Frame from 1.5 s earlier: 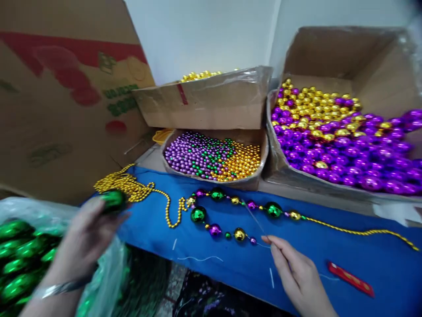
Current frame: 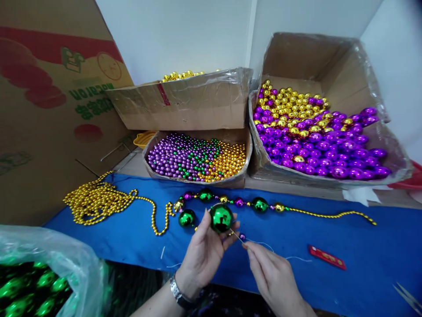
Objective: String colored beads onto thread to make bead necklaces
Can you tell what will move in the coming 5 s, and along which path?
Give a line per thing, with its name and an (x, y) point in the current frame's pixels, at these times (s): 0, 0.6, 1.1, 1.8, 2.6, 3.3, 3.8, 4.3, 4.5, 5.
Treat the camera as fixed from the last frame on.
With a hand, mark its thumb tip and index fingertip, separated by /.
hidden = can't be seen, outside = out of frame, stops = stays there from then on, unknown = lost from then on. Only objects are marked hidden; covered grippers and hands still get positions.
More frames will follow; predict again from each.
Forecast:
long beading needle: (239, 238) (236, 209) (244, 204) (236, 204) (248, 218) (276, 202) (317, 195) (301, 196) (295, 197) (272, 210)
large green bead: (221, 218) (250, 227) (256, 223) (248, 221) (253, 231) (273, 235) stops
small gold bead: hidden hidden hidden (227, 192) (247, 222) (274, 231) (302, 241) (302, 241) (302, 241) hidden
medium purple bead: hidden hidden hidden hidden hidden hidden hidden (291, 143) (290, 148) (255, 186)
left hand: (209, 211)/(225, 210) (218, 193)/(221, 183) (225, 166)/(223, 166) (226, 188)/(230, 186) (251, 214)/(250, 218) (276, 208)/(278, 202) (298, 159)/(303, 156) (293, 151)/(295, 145) (293, 145)/(294, 142) (255, 186)/(261, 175)
right hand: (254, 256)/(244, 247) (262, 248)/(254, 243) (271, 244)/(262, 234) (265, 242)/(258, 240) (269, 237)/(263, 233) (284, 223)/(273, 221) (319, 222)/(301, 214) unknown

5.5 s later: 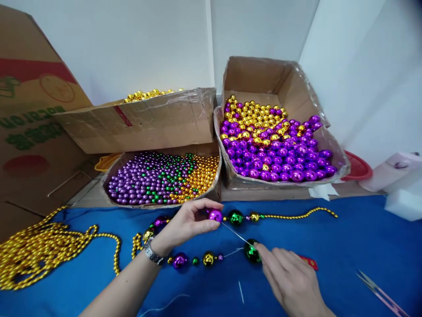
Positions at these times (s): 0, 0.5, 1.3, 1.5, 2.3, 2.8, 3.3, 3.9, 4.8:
long beading needle: (237, 234) (237, 242) (235, 219) (232, 218) (221, 213) (222, 214) (226, 216) (237, 203) (244, 201)
medium purple bead: (215, 217) (223, 230) (252, 238) (247, 236) (236, 232) (235, 230) (238, 232) (253, 225) (260, 227)
small green bead: hidden hidden hidden hidden (191, 177) (205, 196) (210, 199) (244, 214) (252, 213)
medium gold bead: hidden hidden hidden hidden hidden hidden hidden (267, 162) (238, 168)
left hand: (220, 224)/(223, 208) (228, 239)/(224, 216) (186, 175)/(185, 172) (183, 176)/(183, 172) (189, 174)/(193, 174) (204, 192)/(210, 194) (209, 194)/(217, 196) (264, 159)/(266, 158) (238, 165)/(240, 160)
right hand: (266, 260)/(255, 246) (258, 258)/(247, 246) (263, 261)/(257, 247) (259, 258)/(253, 246) (249, 248)/(241, 244) (249, 245)/(240, 241) (253, 246)/(243, 242) (263, 238)/(257, 243) (270, 246)/(262, 242)

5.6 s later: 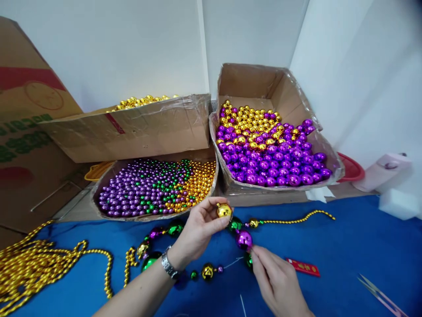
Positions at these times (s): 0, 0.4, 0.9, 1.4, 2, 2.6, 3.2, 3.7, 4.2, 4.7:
long beading needle: (234, 225) (244, 249) (231, 213) (218, 213) (211, 215) (212, 219) (231, 239) (242, 234) (303, 186) (369, 198)
medium purple bead: (244, 240) (239, 242) (249, 246) (244, 248) (240, 246) (244, 247) (249, 262) hidden hidden hidden
small green bead: (235, 226) (232, 228) (243, 234) (235, 235) (229, 234) (231, 236) (242, 256) (240, 255) (237, 255) (234, 255)
medium gold bead: (224, 211) (220, 217) (236, 223) (227, 226) (220, 225) (221, 228) (236, 248) (248, 277) (266, 266) (237, 274)
small purple bead: hidden hidden hidden (194, 186) (203, 207) (205, 213) (230, 239) (251, 249) (273, 260) (257, 273)
left hand: (230, 219)/(226, 202) (230, 226)/(223, 209) (194, 195)/(193, 195) (194, 188)/(197, 187) (202, 206)/(205, 204) (208, 215)/(209, 212) (229, 231)/(229, 235) (237, 212)/(237, 216) (286, 300)/(284, 263) (224, 263)/(226, 256)
right hand: (256, 260)/(246, 255) (250, 253)/(244, 241) (257, 250)/(253, 232) (255, 251)/(248, 234) (252, 252)/(245, 235) (256, 256)/(248, 237) (259, 272)/(249, 245) (250, 260)/(238, 252) (296, 232)/(280, 222) (355, 224)/(348, 216)

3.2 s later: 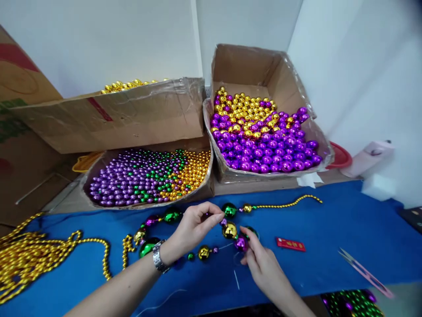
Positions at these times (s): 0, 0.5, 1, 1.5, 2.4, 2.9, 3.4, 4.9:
long beading needle: (225, 223) (234, 217) (294, 168) (353, 180) (306, 182) (284, 183) (217, 228) (206, 258)
medium purple bead: (241, 243) hidden hidden hidden (211, 245) stops
small green bead: (235, 238) (233, 237) (231, 237) (228, 237) (221, 249) stops
medium gold bead: (229, 232) (240, 253) (258, 244) (231, 250) stops
small purple bead: (224, 223) (243, 231) (264, 240) (247, 246) stops
left hand: (222, 215)/(222, 219) (230, 195)/(229, 198) (274, 273)/(274, 241) (218, 246)/(221, 239) unknown
right hand: (250, 252)/(242, 228) (242, 240)/(231, 234) (285, 211)/(270, 203) (339, 205)/(333, 198) unknown

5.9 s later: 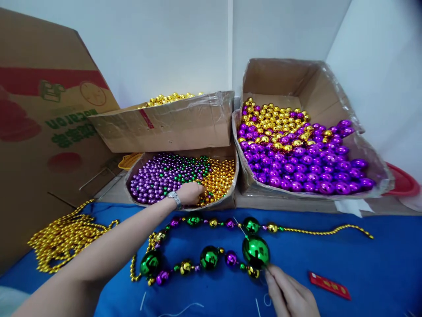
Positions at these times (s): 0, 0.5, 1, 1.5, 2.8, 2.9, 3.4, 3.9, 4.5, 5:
long beading needle: (241, 229) (231, 221) (238, 226) (275, 227) (277, 218) (276, 221) (271, 225) (266, 228) (263, 230) (265, 239)
large green bead: (256, 252) (245, 244) (250, 246) (267, 246) (272, 261) stops
small gold bead: hidden (221, 204) (229, 214) hidden hidden hidden hidden hidden hidden hidden
medium purple bead: hidden hidden hidden hidden (273, 178) (269, 185) (257, 193) (252, 197) (245, 198) (253, 211)
left hand: (204, 197)/(205, 197) (220, 203)/(223, 199) (236, 219)/(237, 211) (274, 226)/(271, 230) (275, 172)/(277, 170) (269, 178)/(271, 176) (255, 186)/(261, 183) (251, 190)/(259, 189) (245, 191)/(254, 192) (259, 215)/(258, 205)
right hand: (269, 281)/(261, 274) (264, 271)/(255, 271) (273, 273)/(262, 264) (291, 258)/(282, 240) (292, 257)/(280, 249) (291, 258)/(279, 250) (289, 262)/(276, 252) (287, 265)/(274, 256) (285, 268)/(273, 257) (283, 267)/(270, 256)

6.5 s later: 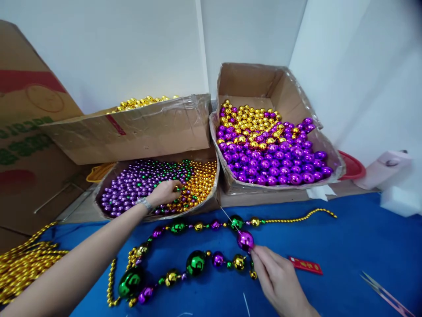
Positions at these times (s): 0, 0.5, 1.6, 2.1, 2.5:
long beading needle: (231, 220) (225, 221) (237, 209) hidden hidden
medium purple bead: (245, 240) (241, 241) (255, 235) hidden hidden
small green bead: (178, 188) (210, 203) (243, 216) hidden hidden
left hand: (182, 192)/(185, 190) (208, 201)/(214, 200) (234, 194)/(237, 185) (251, 134)/(249, 130) (254, 140)/(253, 134)
right hand: (256, 257)/(250, 262) (253, 259)/(248, 266) (265, 251)/(259, 258) unknown

